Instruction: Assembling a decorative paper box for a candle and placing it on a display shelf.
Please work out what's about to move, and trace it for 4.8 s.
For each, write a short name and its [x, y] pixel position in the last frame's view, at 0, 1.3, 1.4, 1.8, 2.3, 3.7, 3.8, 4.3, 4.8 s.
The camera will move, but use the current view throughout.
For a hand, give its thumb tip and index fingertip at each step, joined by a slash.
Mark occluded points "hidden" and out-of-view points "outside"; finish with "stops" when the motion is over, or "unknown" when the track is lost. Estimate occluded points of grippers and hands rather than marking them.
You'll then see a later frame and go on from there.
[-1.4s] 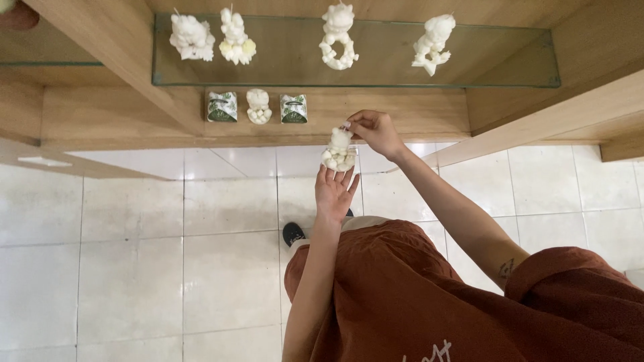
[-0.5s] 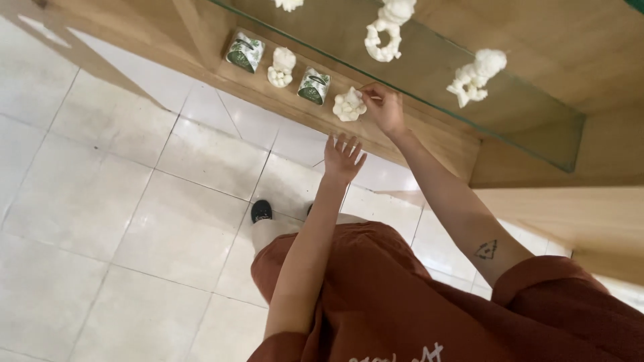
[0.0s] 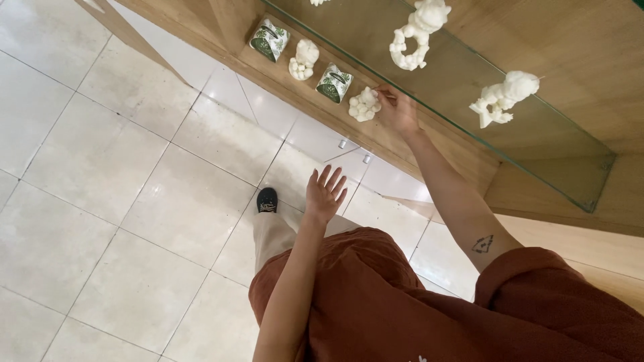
left hand: [315, 172]/[330, 165] [320, 171]/[335, 165] [320, 171]/[334, 165] [320, 169]/[334, 164] [318, 168]/[333, 163] [265, 199]/[284, 196] [256, 214]/[275, 210] [216, 258]/[237, 249] [237, 220]/[256, 215]
right hand: [376, 91]/[376, 88] [381, 90]/[381, 84] [380, 89]/[381, 83] [380, 88]/[380, 82] [379, 87]/[378, 81] [355, 212]/[358, 208] [344, 229]/[354, 219] [344, 166]/[374, 163] [344, 109]/[389, 107]

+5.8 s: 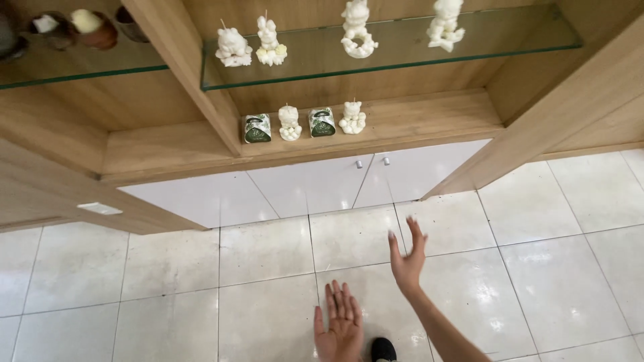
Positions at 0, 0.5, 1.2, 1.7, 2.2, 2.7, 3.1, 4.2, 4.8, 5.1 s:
left hand: [318, 307]/[328, 287] outside outside outside outside outside outside outside outside unknown
right hand: [392, 235]/[409, 220] [474, 355]/[476, 330] outside outside outside outside outside outside outside outside

